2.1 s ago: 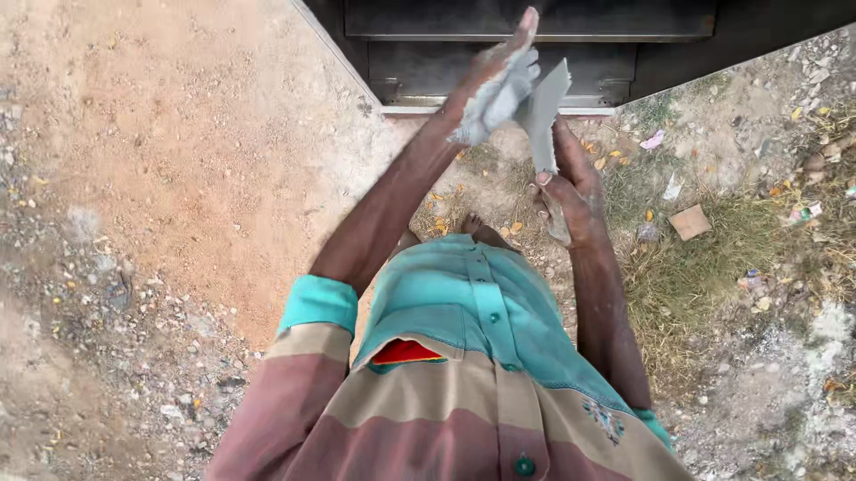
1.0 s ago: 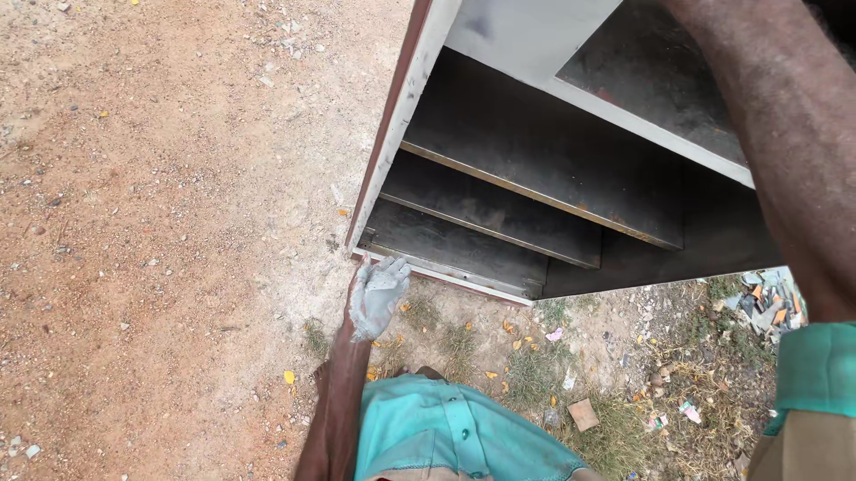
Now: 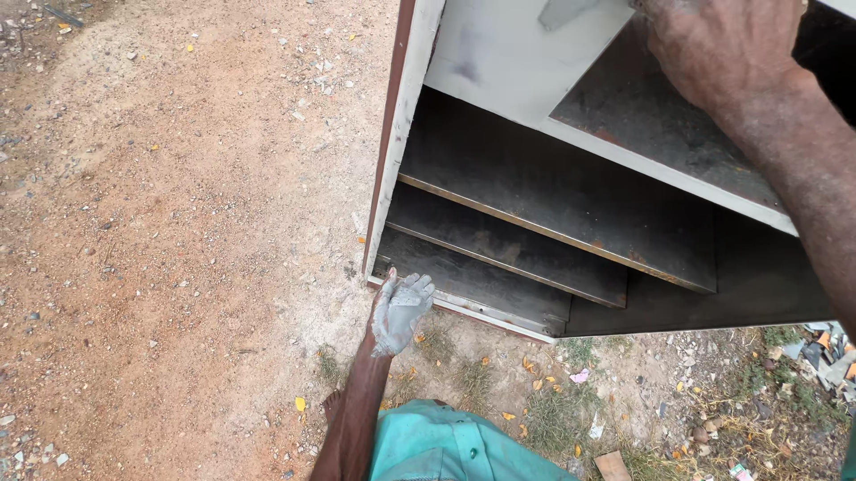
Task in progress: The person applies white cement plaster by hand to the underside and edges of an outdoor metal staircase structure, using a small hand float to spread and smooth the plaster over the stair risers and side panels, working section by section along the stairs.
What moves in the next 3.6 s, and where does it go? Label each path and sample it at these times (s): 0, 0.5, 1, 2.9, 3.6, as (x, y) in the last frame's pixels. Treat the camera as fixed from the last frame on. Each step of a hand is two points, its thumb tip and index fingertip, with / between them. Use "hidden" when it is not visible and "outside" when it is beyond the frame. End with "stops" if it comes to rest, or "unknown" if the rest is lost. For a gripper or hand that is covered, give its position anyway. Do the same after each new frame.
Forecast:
wide putty knife coated in plaster: hidden (662, 5) (470, 280) (535, 72) (584, 188)
left hand: (389, 272)/(417, 272) (400, 243)/(438, 241) (403, 228)/(443, 208) (378, 255)/(404, 254) (377, 225)/(418, 212)

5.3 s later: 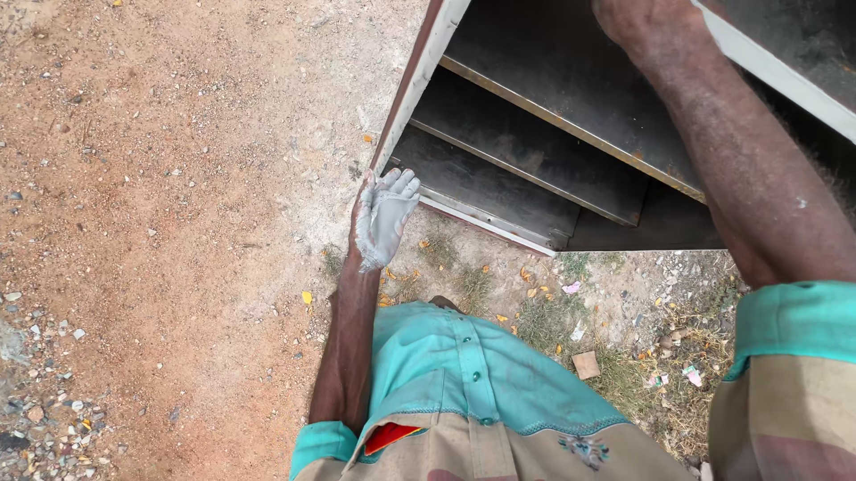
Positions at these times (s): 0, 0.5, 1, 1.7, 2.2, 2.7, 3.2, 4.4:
wide putty knife coated in plaster: hidden hidden hidden outside (585, 184) (495, 188) (512, 166) outside
left hand: (366, 179)/(398, 169) (370, 192)/(401, 184) (377, 188)/(409, 178) (408, 179)/(434, 170) (419, 155)/(486, 136) (374, 116)/(432, 84) (422, 66)/(465, 98) (335, 127)/(366, 144)

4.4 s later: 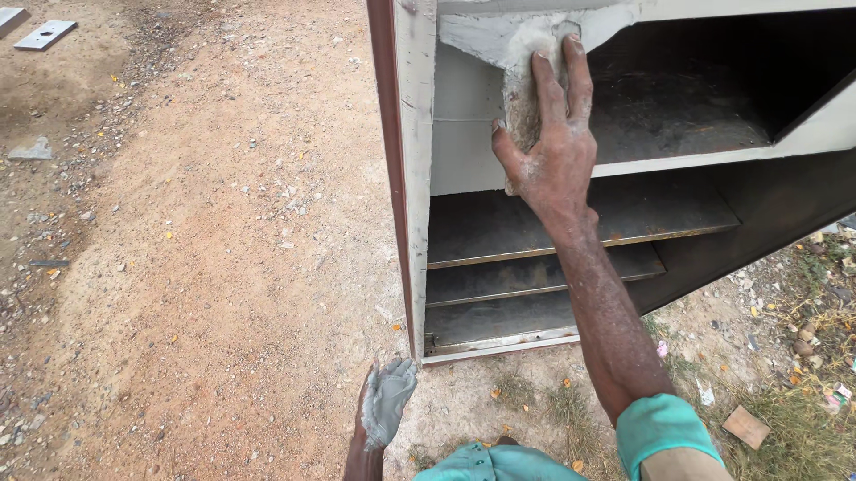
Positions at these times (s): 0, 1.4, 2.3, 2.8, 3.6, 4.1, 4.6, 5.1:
wide putty knife coated in plaster: (532, 64) (512, 335) (796, 66) (648, 20) (579, 192) (594, 287) (495, 339) (553, 231)
left hand: (372, 362)/(401, 356) (414, 292)/(456, 255) (452, 286)/(503, 259) (413, 343)/(454, 310) (396, 304)/(442, 248) (423, 320)/(485, 278) (421, 314)/(453, 276) (393, 278)/(439, 259)
right hand: (502, 133)/(541, 67) (531, 387)/(512, 330) (816, 135)/(815, 71) (696, 56)/(645, 17) (620, 204)/(562, 198) (625, 288)/(586, 292) (516, 394)/(502, 346) (541, 257)/(560, 215)

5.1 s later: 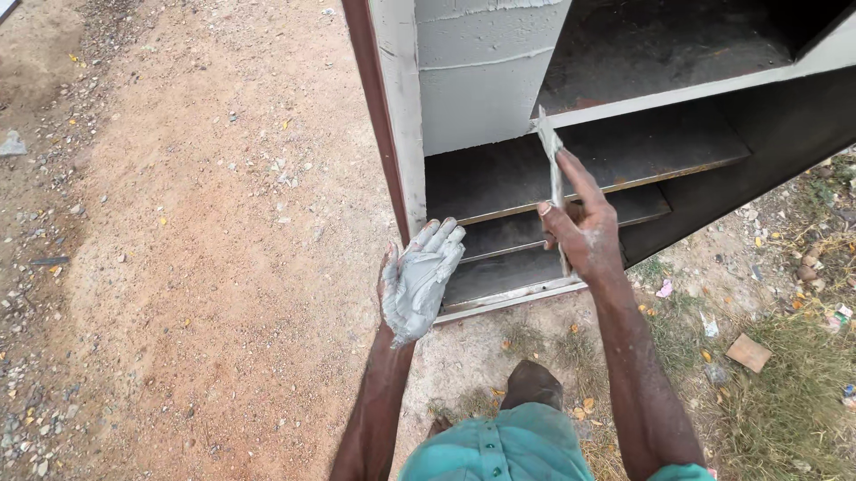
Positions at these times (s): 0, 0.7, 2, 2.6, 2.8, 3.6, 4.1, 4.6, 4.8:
wide putty knife coated in plaster: (555, 180) (510, 3) (556, 269) (512, 314) (548, 198) (456, 33) (464, 94) (529, 266) (528, 302)
left hand: (388, 248)/(436, 222) (370, 234)/(434, 212) (383, 269)/(432, 246) (395, 258)/(446, 227) (389, 253)/(441, 223) (370, 230)/(433, 209) (367, 238)/(428, 219) (354, 285)/(406, 261) (388, 290)/(445, 267)
right hand: (544, 210)/(561, 162) (503, 70)/outside (584, 287)/(547, 272) (518, 346)/(511, 295) (527, 233)/(551, 187) (444, 78)/outside (453, 161)/(468, 95) (551, 277)/(519, 253) (543, 328)/(509, 296)

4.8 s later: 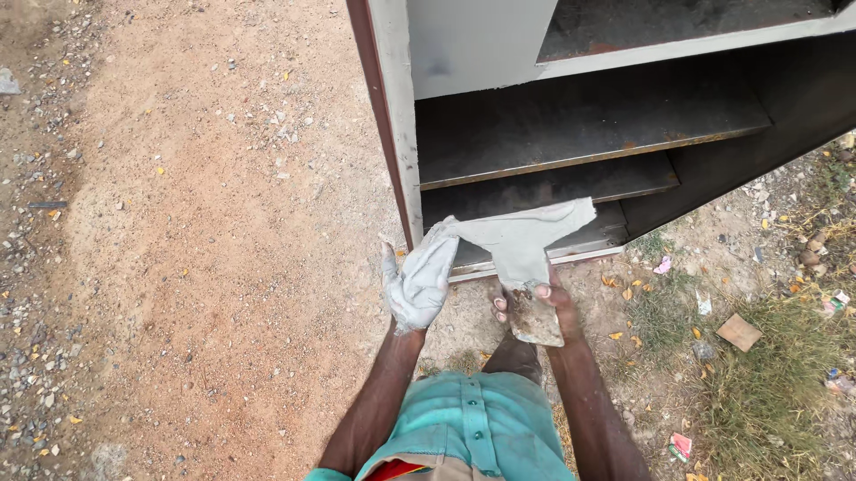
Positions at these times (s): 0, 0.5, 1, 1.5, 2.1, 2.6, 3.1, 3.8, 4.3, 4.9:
wide putty knife coated in plaster: (522, 261) (516, 219) outside outside (468, 132) (523, 259) (502, 269) (462, 141) (597, 155) (581, 333)
left hand: (379, 243)/(439, 223) (365, 198)/(422, 172) (357, 175)/(419, 152) (357, 173)/(424, 154) (322, 208)/(385, 182) (380, 243)/(441, 226) (344, 243)/(400, 210) (306, 323)/(350, 295) (323, 287)/(371, 262) (439, 227)/(509, 234)
right hand: (534, 287)/(503, 253) (507, 257)/(513, 210) (463, 6)/outside outside (459, 171)/(476, 124) (546, 289)/(514, 246) (503, 295)/(498, 255) (476, 153)/(454, 148) (599, 171)/(589, 145) (590, 356)/(578, 327)

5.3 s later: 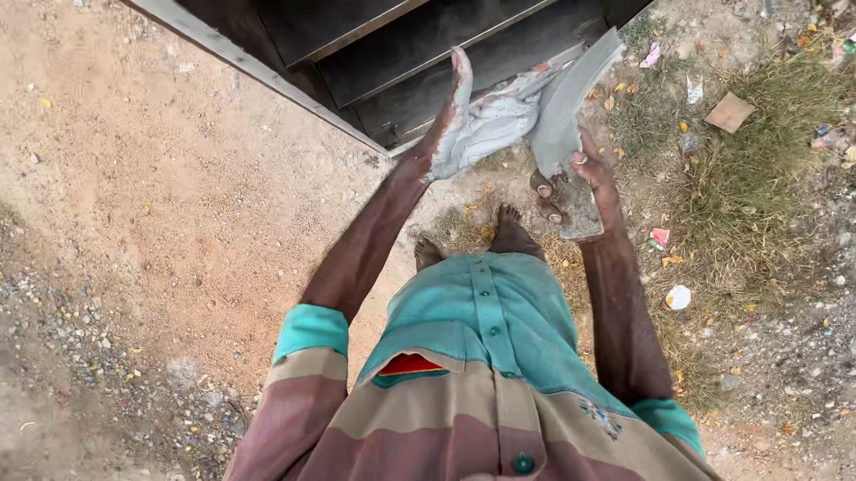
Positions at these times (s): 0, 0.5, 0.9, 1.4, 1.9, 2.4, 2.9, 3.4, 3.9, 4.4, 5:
wide putty knife coated in plaster: (562, 144) (568, 150) (568, 115) (449, 84) (512, 86) outside outside outside outside outside outside
left hand: (446, 51)/(527, 55) (508, 80)/(523, 15) (386, 26)/(493, 0) (373, 70)/(443, 23) (384, 4)/outside (343, 14)/(403, 10) (62, 70)/outside (26, 68)/outside (10, 72)/outside stops
right hand: (573, 165)/(556, 128) (612, 126)/(544, 133) (611, 90)/(539, 110) (483, 149)/(456, 75) (524, 139)/(513, 71) (625, 14)/outside outside outside outside outside outside

